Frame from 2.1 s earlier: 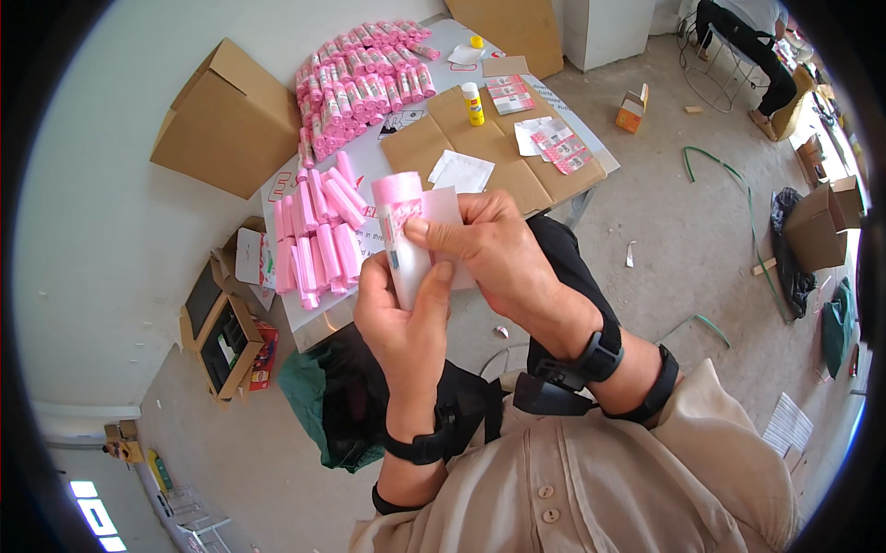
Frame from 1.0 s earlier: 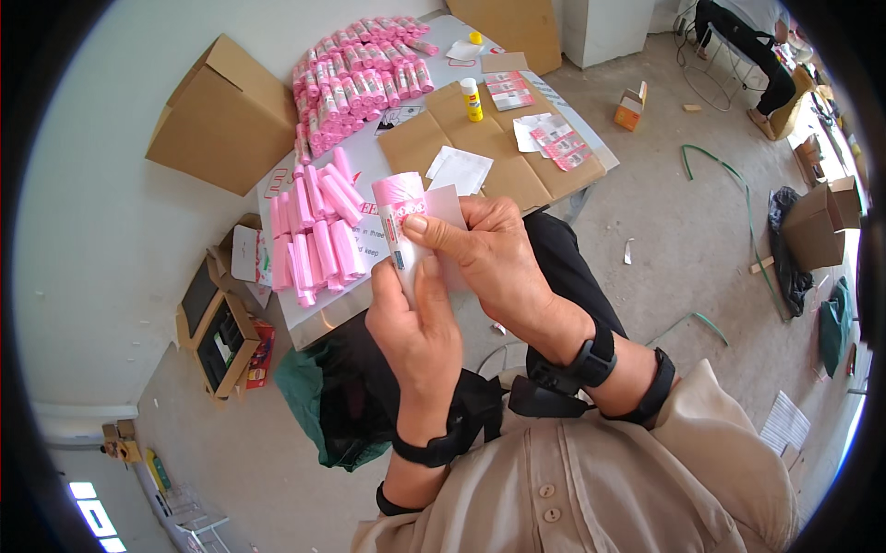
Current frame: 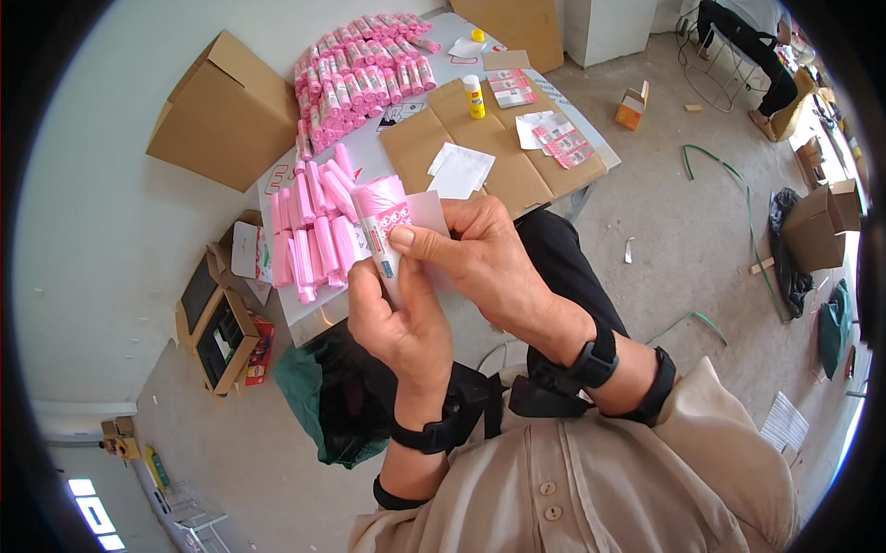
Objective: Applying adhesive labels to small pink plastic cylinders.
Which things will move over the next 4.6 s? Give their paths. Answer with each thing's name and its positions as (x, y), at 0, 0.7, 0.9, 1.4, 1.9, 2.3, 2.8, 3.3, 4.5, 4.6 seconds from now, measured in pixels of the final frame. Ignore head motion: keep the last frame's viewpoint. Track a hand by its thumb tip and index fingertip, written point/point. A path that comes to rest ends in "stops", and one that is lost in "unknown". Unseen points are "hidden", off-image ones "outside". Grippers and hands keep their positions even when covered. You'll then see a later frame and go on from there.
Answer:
pink plastic roll: (395, 250) (391, 253) (391, 256) (391, 259) (398, 256) (387, 261) (402, 266) (412, 263) (421, 263) (422, 263)
pink and white printed label: (399, 249) (394, 253) (392, 256) (391, 262) (398, 258) (395, 256) (409, 261) (414, 262) (424, 265) (425, 265)
left hand: (409, 251)/(396, 253) (403, 250)/(386, 247) (412, 256)/(386, 256) (423, 247)/(395, 265) (426, 249)/(398, 254) (397, 258)/(385, 250) (402, 270)/(403, 232) (412, 262)/(408, 232) (419, 263)/(412, 231) (420, 262)/(412, 230)
right hand: (395, 234)/(387, 243) (408, 229)/(393, 247) (408, 228)/(397, 255) (409, 229)/(416, 252) (417, 221)/(436, 255) (431, 185)/(410, 243) (429, 205)/(368, 237) (435, 207)/(380, 244) (411, 214)/(375, 242) (411, 213)/(374, 241)

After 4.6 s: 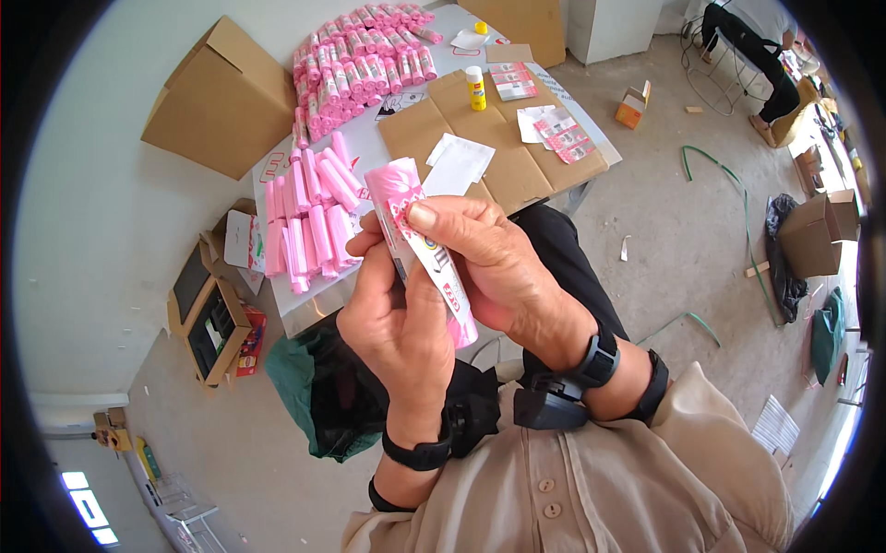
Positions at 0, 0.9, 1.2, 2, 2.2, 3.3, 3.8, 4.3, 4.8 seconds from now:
pink plastic roll: (422, 253) (423, 237) (431, 241) (418, 225) (425, 228) (427, 237) stops
pink and white printed label: (425, 256) (425, 240) (431, 241) (414, 226) (423, 231) (427, 245) stops
left hand: (420, 252)/(412, 219) (420, 231)/(413, 204) (414, 244)/(424, 212) (405, 244)/(406, 218) (407, 250)/(410, 216) (423, 259)/(393, 215) (426, 262)/(393, 217) (427, 262)/(397, 216) (428, 262)/(404, 217)
right hand: (413, 200)/(373, 229) (412, 182)/(373, 215) (422, 174)/(383, 219) (410, 186)/(389, 218) (414, 183)/(395, 218) (393, 210)/(379, 210) (401, 220)/(380, 206) (404, 213)/(383, 207) (410, 192)/(388, 206)

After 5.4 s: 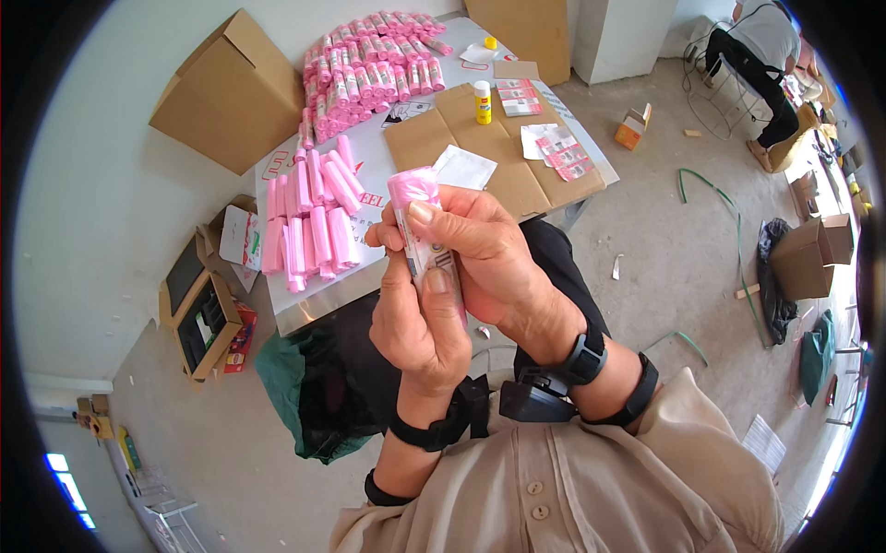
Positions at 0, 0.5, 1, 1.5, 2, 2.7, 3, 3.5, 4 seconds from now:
pink plastic roll: (431, 247) (430, 247) (436, 271) (433, 262) (422, 262) (436, 256) (434, 258) (434, 258) (438, 265)
pink and white printed label: (431, 252) (430, 250) (436, 271) (433, 262) (422, 262) (436, 256) (434, 258) (434, 258) (438, 265)
left hand: (430, 267)/(408, 230) (441, 271)/(419, 229) (406, 184)/(429, 185) (394, 183)/(417, 182) (380, 183)/(403, 183) (420, 210)/(411, 171) (399, 202)/(414, 181) (395, 196)/(410, 180) (411, 199)/(426, 191)
right hand: (420, 199)/(386, 215) (405, 236)/(389, 222) (431, 200)/(399, 245) (418, 247)/(414, 279) (419, 306)/(402, 294) (434, 297)/(427, 287) (452, 251)/(417, 292) (463, 212)/(410, 286) (416, 261)/(416, 280)

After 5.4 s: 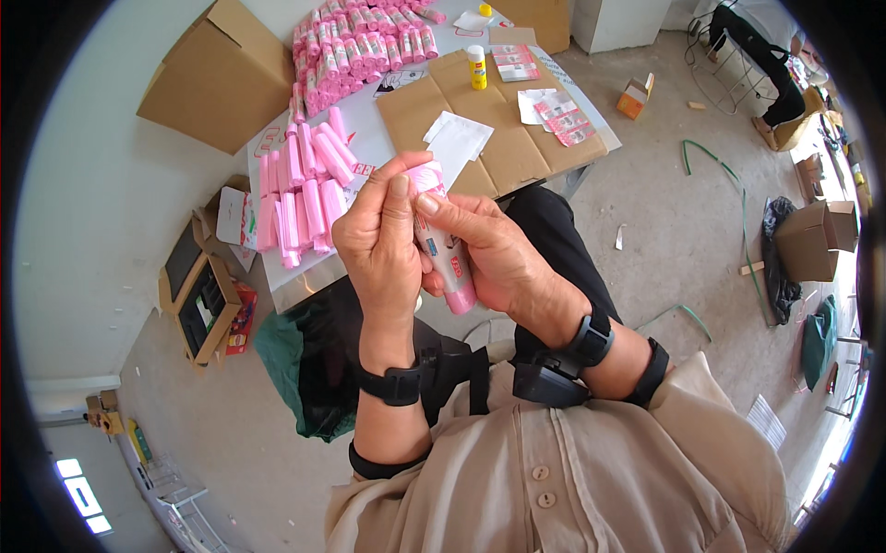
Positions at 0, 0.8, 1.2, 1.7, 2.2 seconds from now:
pink plastic roll: (442, 238) (436, 242) (419, 230) (416, 224) (405, 208)
pink and white printed label: (442, 241) (436, 242) (419, 230) (416, 224) (405, 208)
left hand: (400, 172)/(422, 158) (388, 170)/(420, 166) (364, 174)/(392, 158) (366, 178)/(380, 161) (363, 176)/(373, 159)
right hand: (424, 192)/(408, 228) (412, 237)/(409, 235) (420, 261)/(415, 261) (427, 273)/(419, 260) (443, 224)/(427, 235)

